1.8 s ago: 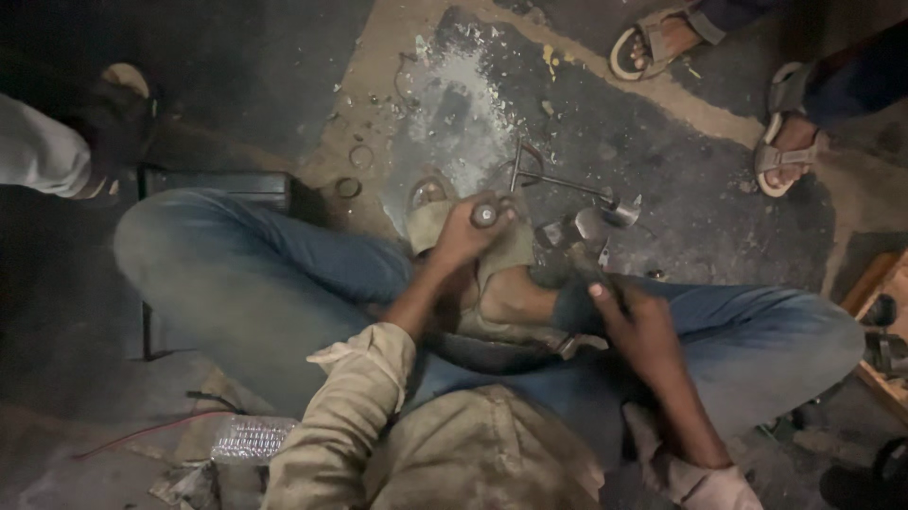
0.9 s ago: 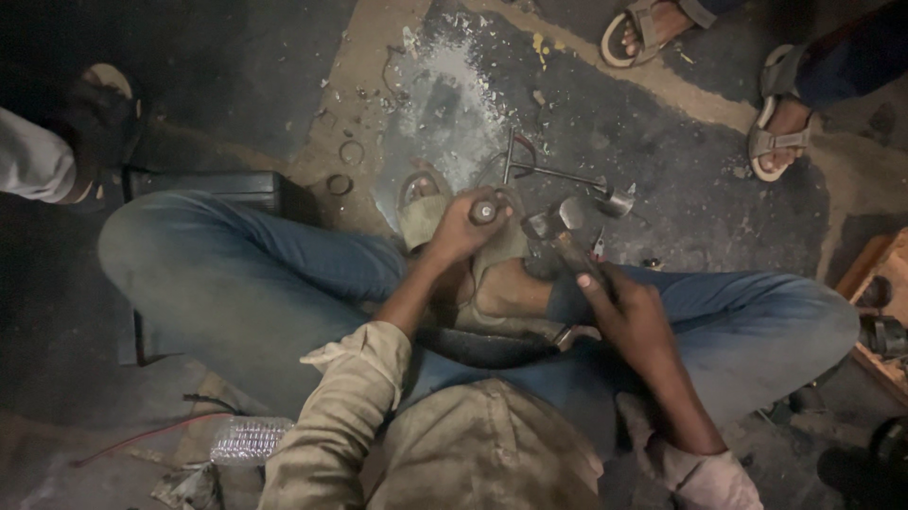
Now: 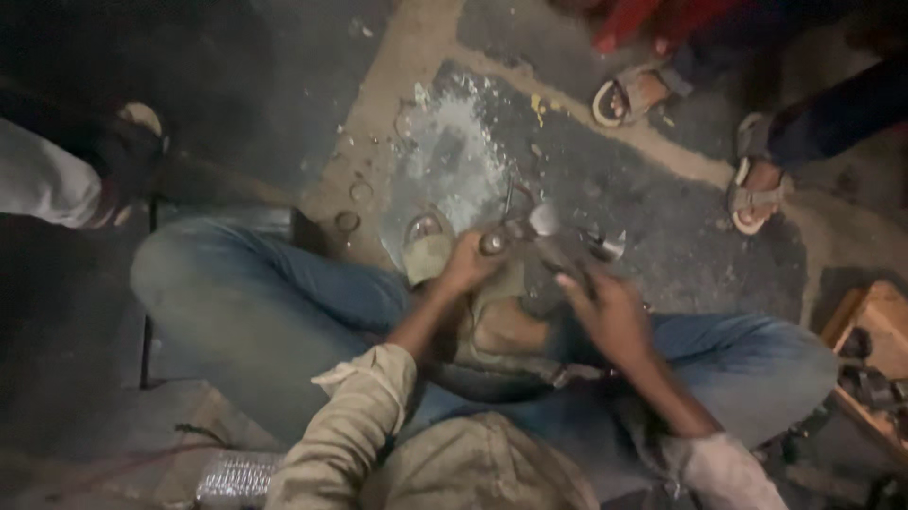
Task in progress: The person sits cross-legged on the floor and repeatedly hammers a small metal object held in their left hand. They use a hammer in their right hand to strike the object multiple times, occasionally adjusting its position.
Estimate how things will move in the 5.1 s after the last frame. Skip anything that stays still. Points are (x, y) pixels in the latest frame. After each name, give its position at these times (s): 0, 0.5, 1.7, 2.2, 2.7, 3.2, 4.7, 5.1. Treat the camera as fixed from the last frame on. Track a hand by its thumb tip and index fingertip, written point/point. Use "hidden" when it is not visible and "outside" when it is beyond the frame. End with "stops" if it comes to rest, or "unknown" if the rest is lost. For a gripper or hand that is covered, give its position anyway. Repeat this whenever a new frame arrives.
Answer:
steel-headed hammer: (553, 255) (539, 246) (692, 167) (699, 250) (636, 242) (614, 240) (649, 233) (515, 255)
cylindrical metal shaft: (494, 244) (467, 235) (473, 229) (478, 226) (481, 225) (482, 224) (489, 237) (474, 236)
left hand: (509, 258)/(509, 243) (491, 238)/(486, 228) (490, 234)/(489, 223) (499, 227)/(494, 225) (502, 227)/(497, 224) (502, 227)/(500, 222) (501, 248)/(501, 232) (490, 240)/(489, 207)
right hand: (577, 296)/(587, 282) (554, 276)/(565, 262) (661, 234)/(661, 242) (693, 290)/(684, 274) (638, 277)/(641, 278) (615, 275)/(625, 274) (628, 265)/(634, 248) (539, 285)/(549, 277)

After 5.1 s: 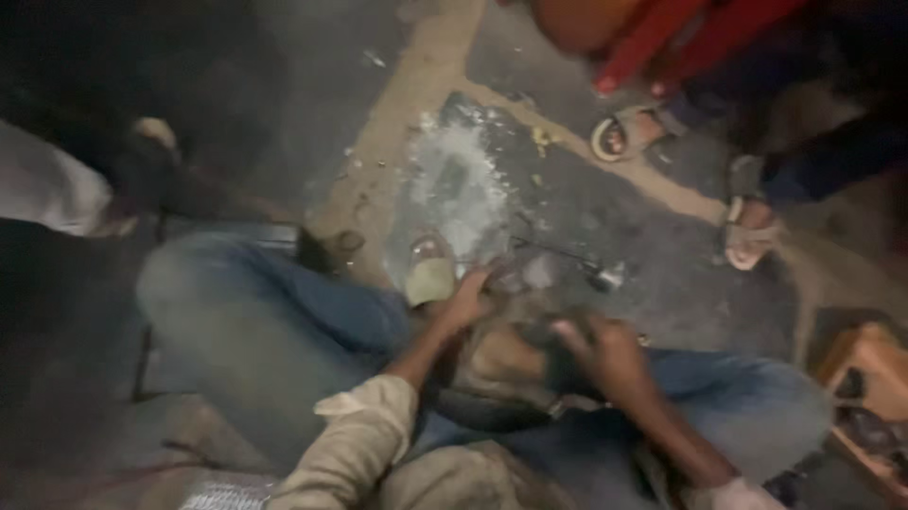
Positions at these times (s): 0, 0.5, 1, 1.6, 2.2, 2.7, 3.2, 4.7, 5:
steel-headed hammer: (539, 300) (585, 312) (575, 312) (570, 298) (814, 398) (781, 398) (581, 314) (558, 323) (555, 322)
cylindrical metal shaft: (494, 276) (492, 281) (495, 281) (501, 293) (504, 300) (503, 300) (485, 281) (488, 288) (491, 289)
left hand: (510, 281)/(510, 249) (511, 287)/(507, 282) (516, 292)/(513, 281) (513, 305)/(511, 286) (514, 311)/(512, 289) (509, 308)/(511, 293) (506, 288)/(505, 284) (507, 295)/(508, 289) (506, 296)/(509, 289)
right hand: (564, 332)/(572, 323) (600, 340)/(599, 329) (587, 341)/(590, 328) (592, 336)/(602, 318) (653, 350)/(652, 330) (620, 348)/(628, 340) (597, 337)/(592, 356) (575, 351)/(574, 356) (574, 353)/(576, 359)

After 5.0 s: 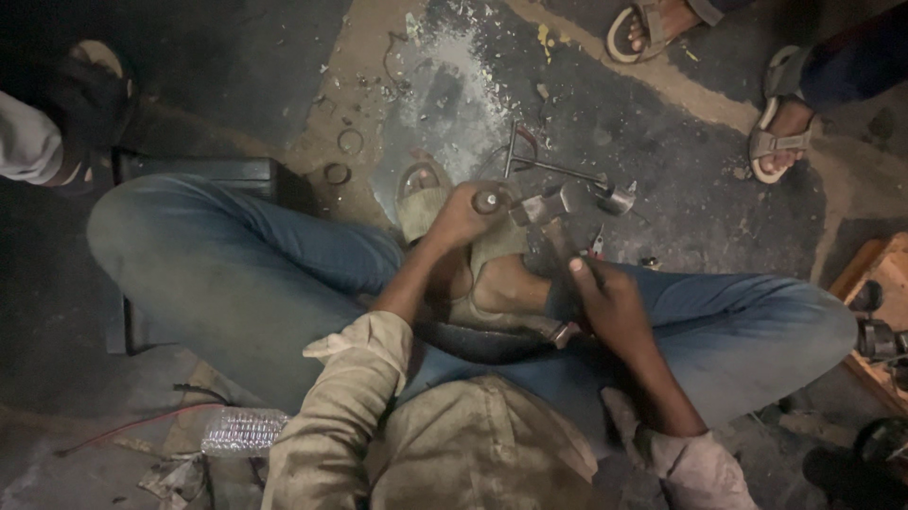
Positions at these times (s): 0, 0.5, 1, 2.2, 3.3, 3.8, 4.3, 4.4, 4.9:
steel-headed hammer: (558, 234) (558, 232) (552, 239) hidden (706, 231) (784, 248) (791, 321) (543, 247) (573, 250)
cylindrical metal shaft: (488, 201) (490, 201) (496, 212) (482, 197) (499, 216) (503, 215) (505, 215) (503, 213) (488, 204)
left hand: (505, 209)/(508, 201) (504, 214)/(508, 204) (506, 229)/(512, 206) (505, 205)/(506, 198) (509, 227)/(514, 204) (511, 223)/(514, 200) (511, 225)/(513, 203) (513, 225)/(516, 198) (510, 211)/(510, 202)
right hand: (578, 265)/(579, 271) (579, 266)/(573, 268) (565, 264)/(588, 246) (593, 262)/(600, 247) (622, 272)/(634, 253) (624, 275)/(632, 273) (630, 279)/(641, 268) (596, 275)/(609, 267) (589, 278)/(593, 288)

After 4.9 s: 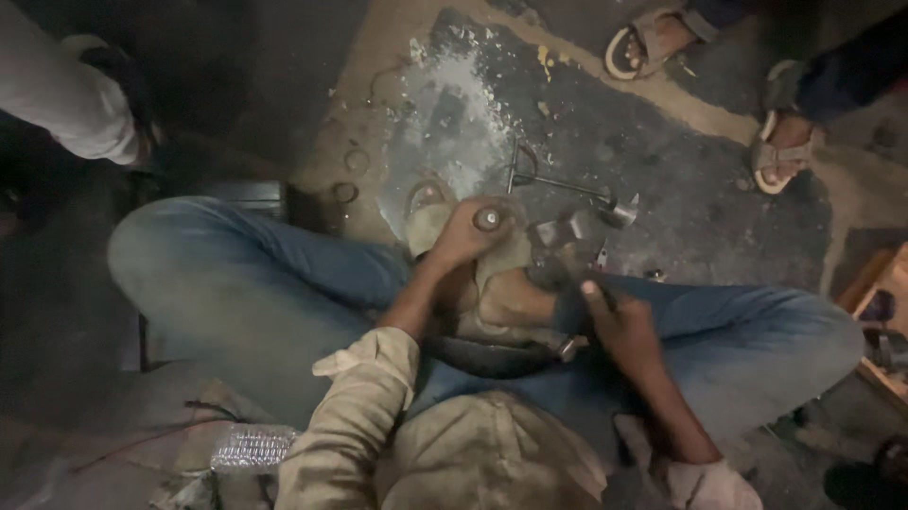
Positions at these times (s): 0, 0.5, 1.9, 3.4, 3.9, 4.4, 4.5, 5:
steel-headed hammer: (573, 261) (571, 260) (579, 234) (683, 301) (670, 287) (658, 284) (659, 282) (650, 291)
cylindrical metal shaft: (488, 218) (491, 226) (507, 247) (465, 210) (469, 211) (482, 211) (481, 210) (491, 219)
left hand: (510, 224)/(509, 216) (507, 238)/(508, 220) (513, 258)/(516, 231) (493, 211)/(478, 216) (499, 217)/(485, 216) (511, 218)/(503, 211) (510, 219)/(502, 206) (515, 227)/(503, 212)
right hand: (590, 288)/(595, 298) (586, 292)/(589, 302) (596, 269)/(612, 259) (660, 336)/(657, 329) (663, 325)/(631, 324) (652, 326)/(631, 325) (664, 330)/(629, 327) (624, 337)/(629, 326)

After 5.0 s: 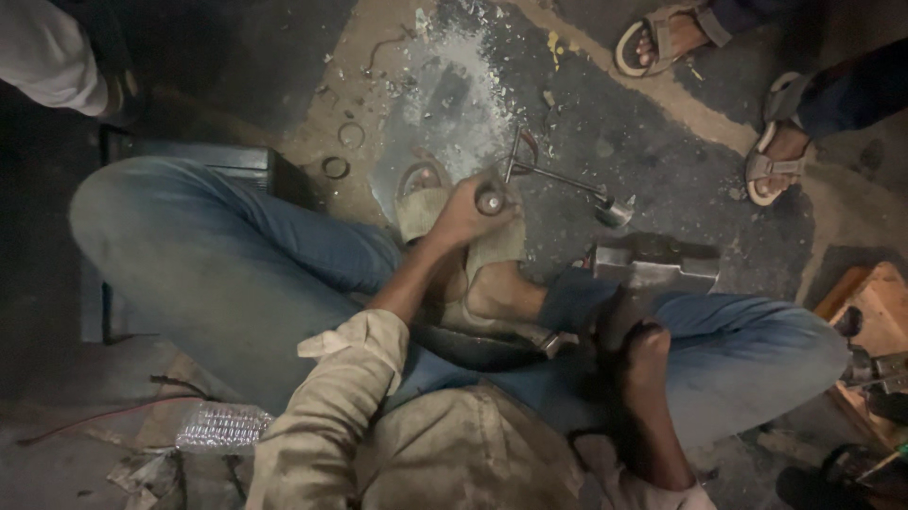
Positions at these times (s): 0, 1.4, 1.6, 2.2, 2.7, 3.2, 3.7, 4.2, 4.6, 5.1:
steel-headed hammer: (645, 288) (766, 328) (588, 237) (590, 215) (637, 227) (598, 233) (598, 240) (587, 245) (582, 242) (559, 247)
cylindrical metal shaft: (491, 201) (510, 211) (502, 204) (505, 207) (496, 192) (501, 196) (496, 201) (509, 205) (499, 205) (501, 209)
left hand: (516, 211)/(504, 195) (522, 226)/(522, 189) (521, 218)/(520, 193) (513, 221)/(520, 196) (527, 212)/(499, 202) (531, 214)/(521, 191) (515, 216)/(510, 201) (529, 224)/(531, 196) (519, 221)/(516, 206) (515, 227)/(522, 206)
right hand: (616, 332)/(621, 322) (605, 315)/(627, 282) (591, 281)/(604, 281) (593, 259)/(607, 262) (649, 278)/(635, 296) (615, 281)/(605, 276) (608, 282)/(600, 272) (603, 287)/(593, 276) (598, 284)/(593, 277) (572, 278)/(590, 267)

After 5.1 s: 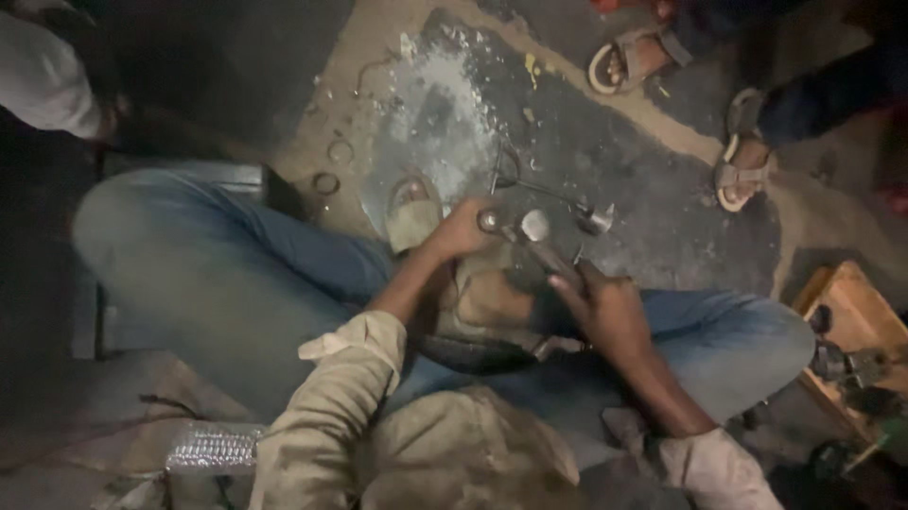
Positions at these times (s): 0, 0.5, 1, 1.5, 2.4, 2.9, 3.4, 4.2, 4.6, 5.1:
steel-headed hammer: (546, 255) (814, 353) (791, 313) (840, 362) (564, 261) (559, 259) (554, 261) (548, 257) (554, 257) (572, 245)
cylindrical metal shaft: (490, 221) (488, 221) (486, 220) (496, 224) (484, 205) (487, 216) (482, 208) (488, 201) (483, 200) (494, 213)
left hand: (504, 238)/(510, 218) (503, 236)/(497, 221) (502, 235)/(499, 220) (508, 239)/(506, 221) (502, 221)/(497, 207) (501, 230)/(501, 215) (505, 216)/(492, 206) (514, 214)/(507, 200) (515, 207)/(500, 199) (515, 222)/(511, 190)
right hand: (560, 284)/(577, 273) (737, 339)/(750, 325) (685, 340)/(691, 325) (696, 318)/(716, 290) (574, 294)/(580, 283) (570, 291)/(578, 275) (566, 293)/(571, 274) (563, 288)/(568, 275) (562, 288)/(567, 269) (584, 279)/(590, 269)

